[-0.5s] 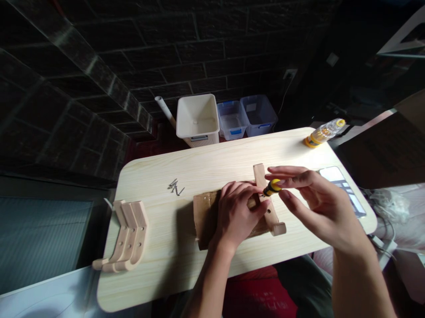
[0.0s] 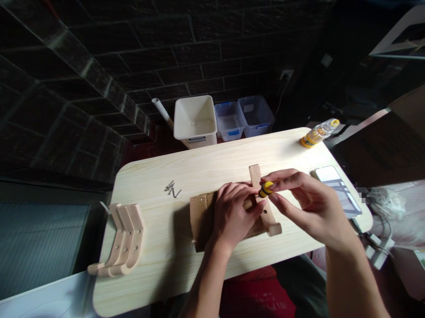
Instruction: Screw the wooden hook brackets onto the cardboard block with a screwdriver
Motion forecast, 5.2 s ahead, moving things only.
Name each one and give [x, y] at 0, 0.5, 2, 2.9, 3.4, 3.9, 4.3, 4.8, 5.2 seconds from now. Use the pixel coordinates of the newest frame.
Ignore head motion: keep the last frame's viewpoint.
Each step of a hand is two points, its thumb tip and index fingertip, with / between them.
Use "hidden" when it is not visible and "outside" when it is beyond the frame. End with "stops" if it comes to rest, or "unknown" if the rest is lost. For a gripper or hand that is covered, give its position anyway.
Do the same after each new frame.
yellow and black screwdriver: [266, 190] [268, 187] [271, 191] [270, 188] [272, 188] [276, 192] [276, 198] [283, 195] [276, 190]
left hand: [261, 199]/[260, 199] [259, 201]/[259, 197] [267, 199]/[259, 182] [269, 198]/[272, 180] [272, 193]/[271, 181] [273, 199]/[272, 188] [274, 206]/[274, 198] [285, 203]/[282, 195] [287, 194]/[262, 188]
right hand: [274, 201]/[273, 192] [274, 198]/[266, 179] [279, 199]/[273, 187] [273, 179]/[260, 182] [272, 182]/[263, 182] [271, 191]/[262, 183] stops

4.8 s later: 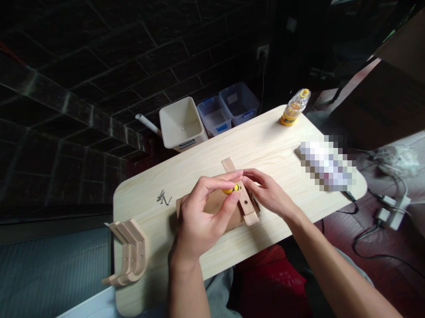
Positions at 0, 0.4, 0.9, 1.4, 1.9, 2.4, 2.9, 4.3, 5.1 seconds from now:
left hand: [236, 196]/[232, 189] [235, 187]/[213, 186] [231, 194]/[224, 183] [228, 188]/[228, 178] [232, 193]/[227, 182] [230, 190]/[232, 180] [236, 192]/[227, 178] [229, 191]/[229, 178] [231, 189]/[229, 175]

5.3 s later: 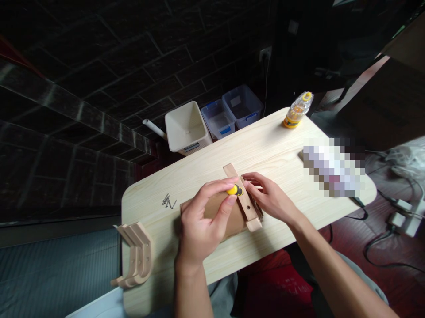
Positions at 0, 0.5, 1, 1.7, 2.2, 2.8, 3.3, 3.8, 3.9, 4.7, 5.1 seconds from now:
left hand: [232, 198]/[232, 185] [233, 193]/[223, 178] [228, 195]/[224, 184] [231, 197]/[225, 188] [231, 196]/[229, 189] [234, 195]/[221, 187] [227, 196]/[221, 189] [239, 198]/[236, 188] [234, 196]/[231, 187] [235, 197]/[228, 189] [229, 197]/[226, 184]

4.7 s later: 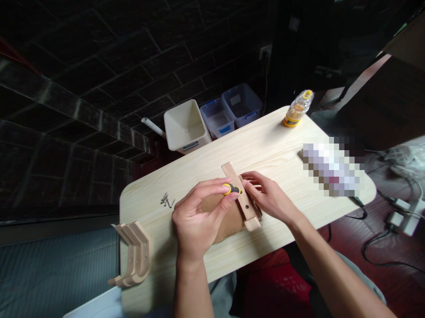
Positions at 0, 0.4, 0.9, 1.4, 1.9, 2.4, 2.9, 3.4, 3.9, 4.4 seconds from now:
yellow and black screwdriver: [232, 189] [229, 189] [233, 187] [231, 187] [217, 195] [220, 190] [221, 195] [219, 196] stops
left hand: [234, 197]/[226, 189] [228, 197]/[225, 184] [231, 193]/[232, 180] [218, 195]/[214, 172] [244, 208]/[237, 191] [245, 206]/[237, 188] stops
right hand: [243, 183]/[239, 181] [243, 183]/[239, 181] [242, 191]/[231, 177] [238, 197]/[221, 173] [228, 200]/[206, 192] [224, 198]/[215, 192] [225, 205]/[217, 194] [229, 196]/[214, 191] [228, 193]/[213, 190] [226, 199]/[209, 189]

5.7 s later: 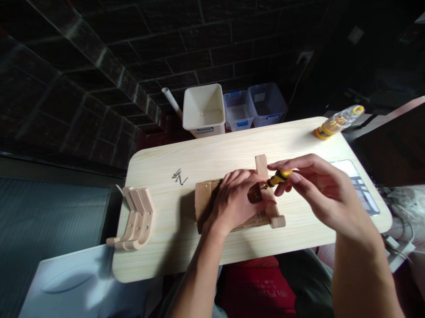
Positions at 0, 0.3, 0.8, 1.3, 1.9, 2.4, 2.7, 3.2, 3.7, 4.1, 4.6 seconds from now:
yellow and black screwdriver: [276, 178] [276, 178] [276, 179] [274, 183] [276, 187] [275, 186] [275, 186] [274, 184] [275, 186] [274, 184] [276, 182]
right hand: [287, 180]/[278, 171] [284, 186]/[275, 170] [281, 187]/[274, 172] [275, 195]/[270, 179] [283, 197]/[266, 184] [283, 197]/[266, 182] [283, 196]/[269, 181] [281, 195]/[267, 180] [280, 198]/[270, 182] [279, 196]/[266, 183] [285, 191]/[269, 176]

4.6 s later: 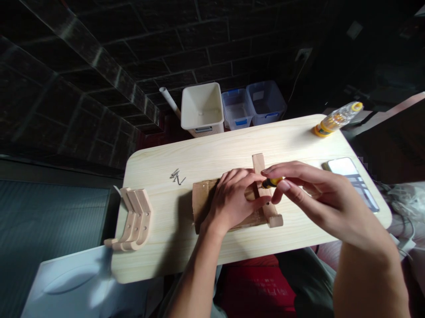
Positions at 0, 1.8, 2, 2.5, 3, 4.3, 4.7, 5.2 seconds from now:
yellow and black screwdriver: [271, 182] hidden [276, 180] [276, 180] [275, 181] [269, 180] [274, 178] [278, 176]
right hand: [280, 191]/[264, 176] [283, 184]/[272, 176] [278, 198]/[268, 179] [274, 207]/[266, 180] [274, 204]/[267, 180] [282, 185]/[268, 177] [284, 182]/[271, 173] [290, 193]/[281, 167]

